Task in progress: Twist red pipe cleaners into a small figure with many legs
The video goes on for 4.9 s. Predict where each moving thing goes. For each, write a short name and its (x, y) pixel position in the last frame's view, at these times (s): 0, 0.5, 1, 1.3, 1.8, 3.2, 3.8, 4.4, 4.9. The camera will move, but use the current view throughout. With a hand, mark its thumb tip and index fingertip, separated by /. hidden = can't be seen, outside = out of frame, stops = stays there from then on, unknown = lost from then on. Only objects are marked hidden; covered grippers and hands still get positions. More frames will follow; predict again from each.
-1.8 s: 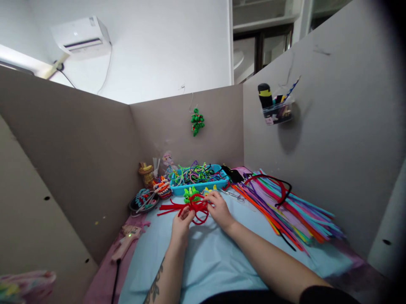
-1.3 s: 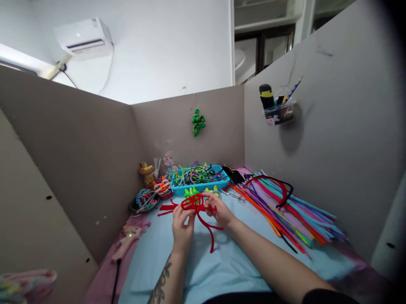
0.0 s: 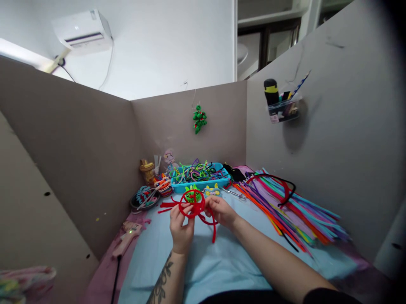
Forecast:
right hand: (209, 203)/(206, 207) (203, 203)/(205, 205) (201, 205)/(204, 207) (202, 202)/(203, 205) (210, 200)/(203, 201) (203, 218)/(196, 200) (199, 211)/(199, 213) (200, 208)/(199, 205) (201, 206)/(200, 209)

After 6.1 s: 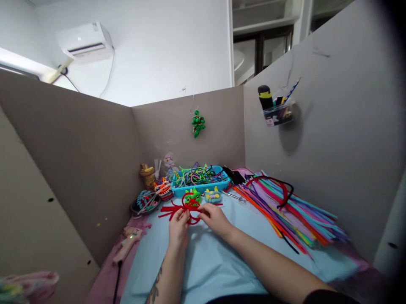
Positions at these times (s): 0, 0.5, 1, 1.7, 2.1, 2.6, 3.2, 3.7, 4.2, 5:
red pipe cleaner figure: (192, 209) (191, 208) (187, 207) (196, 208) (198, 209) (199, 209) (195, 210) (198, 211) (205, 217) (202, 215)
left hand: (190, 211)/(185, 209) (188, 210)/(183, 209) (186, 209)/(183, 209) (195, 213)/(193, 211) (199, 214)/(195, 210) (197, 213)/(193, 210) (194, 213)/(190, 212) (196, 213)/(193, 212) (201, 218)/(199, 214) (199, 217)/(196, 212)
right hand: (200, 216)/(197, 213) (203, 212)/(198, 210) (216, 202)/(212, 195) (199, 211)/(197, 211) (201, 209)/(201, 213) (204, 204)/(202, 207) (219, 195)/(217, 199) (199, 211)/(200, 213) (206, 199)/(207, 204) (201, 209)/(203, 213)

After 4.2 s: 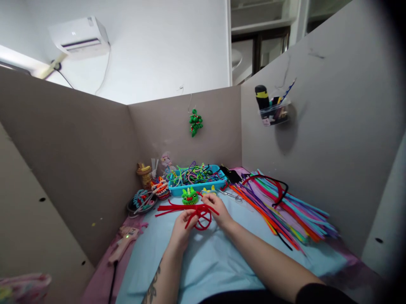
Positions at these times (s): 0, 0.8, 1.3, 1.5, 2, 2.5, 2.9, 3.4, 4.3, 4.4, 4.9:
red pipe cleaner figure: (202, 216) (198, 214) (198, 208) (197, 212) (197, 213) (197, 211) (197, 210) (198, 214) stops
right hand: (203, 198)/(203, 203) (197, 208)/(199, 212) (201, 201)/(200, 205) (196, 207)/(199, 213) (196, 207)/(198, 213) unknown

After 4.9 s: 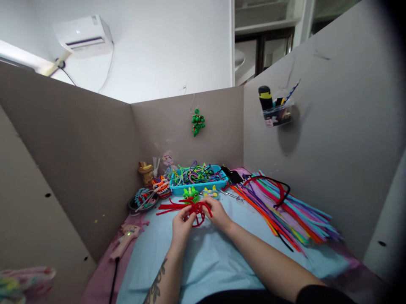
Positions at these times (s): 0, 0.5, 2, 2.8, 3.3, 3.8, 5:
right hand: (202, 206)/(200, 207) (202, 222)/(193, 198) (197, 209)/(198, 210) (199, 211)/(200, 214) (197, 211)/(196, 211) (198, 204)/(201, 208) (199, 205)/(205, 211)

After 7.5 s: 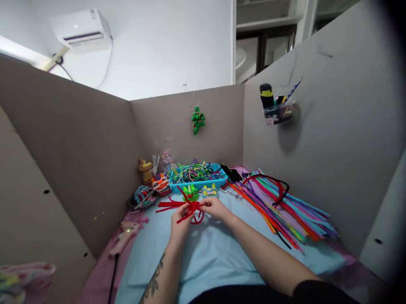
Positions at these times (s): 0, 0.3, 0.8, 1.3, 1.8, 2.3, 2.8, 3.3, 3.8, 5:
red pipe cleaner figure: (195, 210) (194, 208) (193, 208) (193, 208) (193, 208) (188, 208) (192, 209) (194, 209) (194, 209) (189, 208)
left hand: (196, 212)/(191, 204) (193, 209)/(187, 203) (192, 209)/(188, 204) (194, 210)/(190, 203) (194, 210)/(189, 203) (188, 207)/(182, 202) (193, 208)/(188, 202) (195, 210)/(191, 202) (196, 211)/(192, 203) (191, 207)/(187, 203)
right hand: (201, 208)/(199, 210) (201, 218)/(198, 215) (198, 218)/(201, 214) (202, 211)/(196, 207) (200, 210)/(198, 204) (195, 220)/(196, 217) (197, 206)/(194, 207) (197, 208)/(193, 210) (199, 210)/(197, 210) (195, 219)/(190, 220)

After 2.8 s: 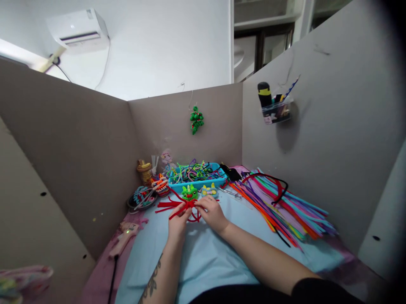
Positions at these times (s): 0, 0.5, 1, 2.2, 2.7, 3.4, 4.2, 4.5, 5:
right hand: (197, 206)/(193, 206) (196, 208)/(192, 210) (198, 209)/(196, 210) (195, 219)/(189, 220) (196, 207)/(196, 204) (197, 207)/(197, 203) (197, 200)/(199, 206) stops

